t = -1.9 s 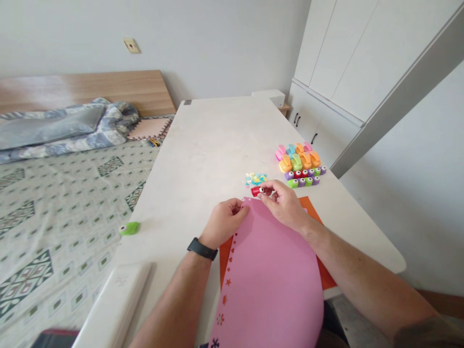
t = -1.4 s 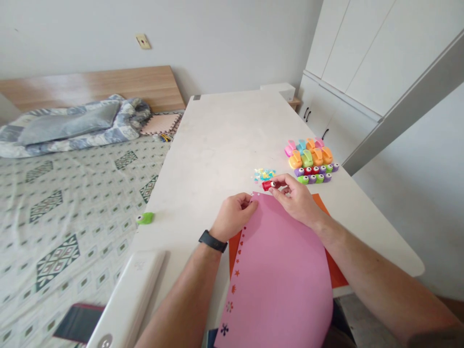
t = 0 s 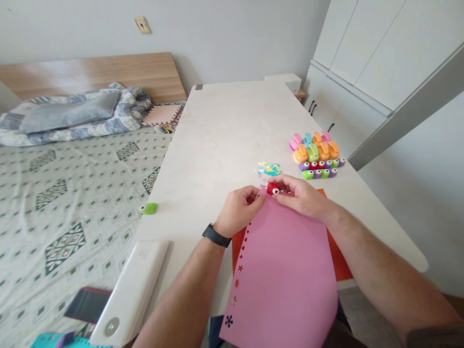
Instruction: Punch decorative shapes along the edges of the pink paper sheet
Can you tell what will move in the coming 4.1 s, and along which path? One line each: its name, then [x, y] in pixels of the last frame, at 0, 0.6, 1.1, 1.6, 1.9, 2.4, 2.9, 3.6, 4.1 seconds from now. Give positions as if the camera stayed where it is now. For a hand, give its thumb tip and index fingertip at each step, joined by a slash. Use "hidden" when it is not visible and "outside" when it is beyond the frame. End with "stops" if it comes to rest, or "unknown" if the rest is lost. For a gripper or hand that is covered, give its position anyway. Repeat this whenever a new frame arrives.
pink paper sheet: [283, 267] [282, 267] [283, 268] [283, 270] [283, 274] [284, 276] [283, 271] [282, 267] [280, 268]
small red craft punch: [273, 189] [274, 190] [274, 191] [275, 190] [272, 194] [272, 194] [273, 189] [283, 175] [282, 174]
left hand: [267, 195]/[265, 201] [269, 195]/[265, 203] [269, 196]/[266, 203] [275, 199]/[269, 198] [280, 202]/[273, 193] [278, 202]/[270, 196] [273, 197]/[268, 196] [266, 193]/[263, 204] [266, 195]/[264, 205]
right hand: [274, 195]/[267, 183] [274, 196]/[267, 185] [274, 197]/[268, 187] [273, 199]/[268, 192] [275, 203]/[266, 194] [275, 202]/[265, 195] [272, 196]/[267, 187] [286, 173]/[281, 173] [288, 168]/[281, 176]

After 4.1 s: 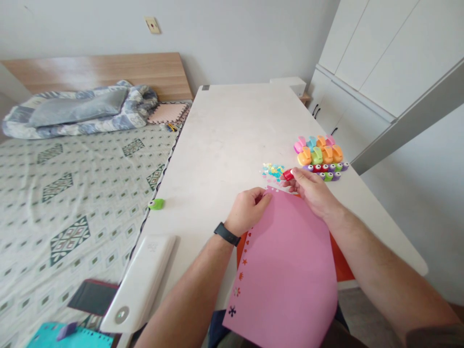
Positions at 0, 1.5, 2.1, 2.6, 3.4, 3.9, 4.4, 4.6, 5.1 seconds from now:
pink paper sheet: [285, 265] [284, 265] [283, 266] [286, 270] [278, 274] [279, 275] [280, 271] [281, 269] [283, 259]
small red craft punch: [288, 175] [355, 157] [346, 173] stops
small green craft punch: [157, 204] [157, 204] [157, 204] [157, 204] [145, 201] [136, 199] [259, 176] [289, 173] [288, 184]
right hand: [294, 170]/[286, 177] [350, 164]/[357, 157] [344, 178]/[346, 169] [303, 165]/[301, 155] [141, 212]/[146, 207] [137, 201]/[139, 197] [258, 183]/[256, 169] [286, 181]/[284, 169] [286, 191]/[283, 178]

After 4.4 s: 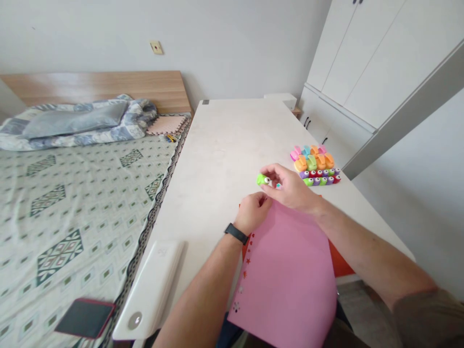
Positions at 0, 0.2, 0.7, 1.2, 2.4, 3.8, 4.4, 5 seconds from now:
pink paper sheet: [286, 267] [286, 265] [288, 254] [288, 255] [290, 255] [289, 254] [289, 255] [291, 262]
small green craft punch: [263, 180] [289, 177] [288, 187] [287, 188] [285, 190] [285, 193] [285, 194] [285, 198]
right hand: [263, 186]/[260, 174] [286, 185]/[284, 174] [287, 194]/[283, 182] [285, 195]/[283, 182] [284, 197]/[281, 185] [284, 201]/[280, 194] [284, 202]/[282, 197] [285, 204]/[280, 201]

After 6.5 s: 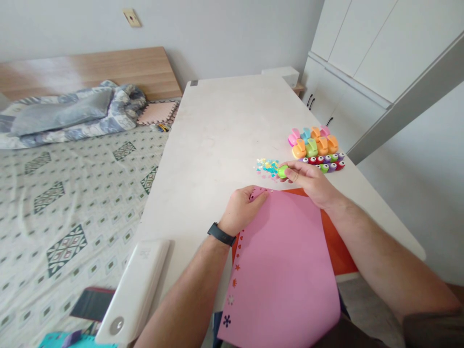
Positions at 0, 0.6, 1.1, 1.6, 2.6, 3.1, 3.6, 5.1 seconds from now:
small green craft punch: [283, 172] [281, 174] [281, 173] [286, 166] [349, 164] [348, 164] stops
right hand: [285, 171]/[280, 171] [283, 169]/[278, 173] [282, 169]/[279, 172] [284, 169]/[284, 161] [349, 168]/[348, 158] [348, 170]/[346, 157] [343, 170]/[346, 156] [334, 169]/[342, 152]

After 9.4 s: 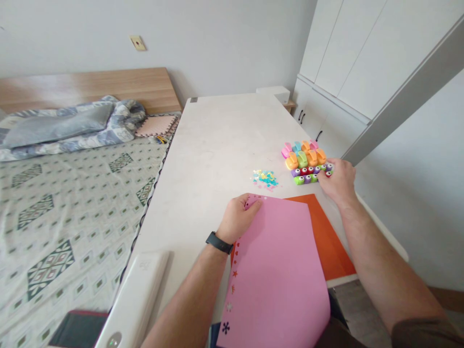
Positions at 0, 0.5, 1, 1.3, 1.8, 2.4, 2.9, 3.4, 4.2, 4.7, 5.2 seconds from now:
large pink craft punch: [286, 151] [286, 151] [285, 152] [281, 136] [267, 171] [270, 186] [269, 193] [267, 198] [268, 199] [269, 200] [272, 190]
right hand: [322, 171]/[326, 160] [318, 158]/[321, 148] [285, 148]/[292, 143] [282, 139]/[287, 138] [278, 159]/[283, 162] [277, 178]/[272, 175] [273, 189]/[269, 182] [271, 197]/[266, 187] [270, 196]/[268, 191] [269, 194]/[268, 192] [275, 184]/[272, 182]

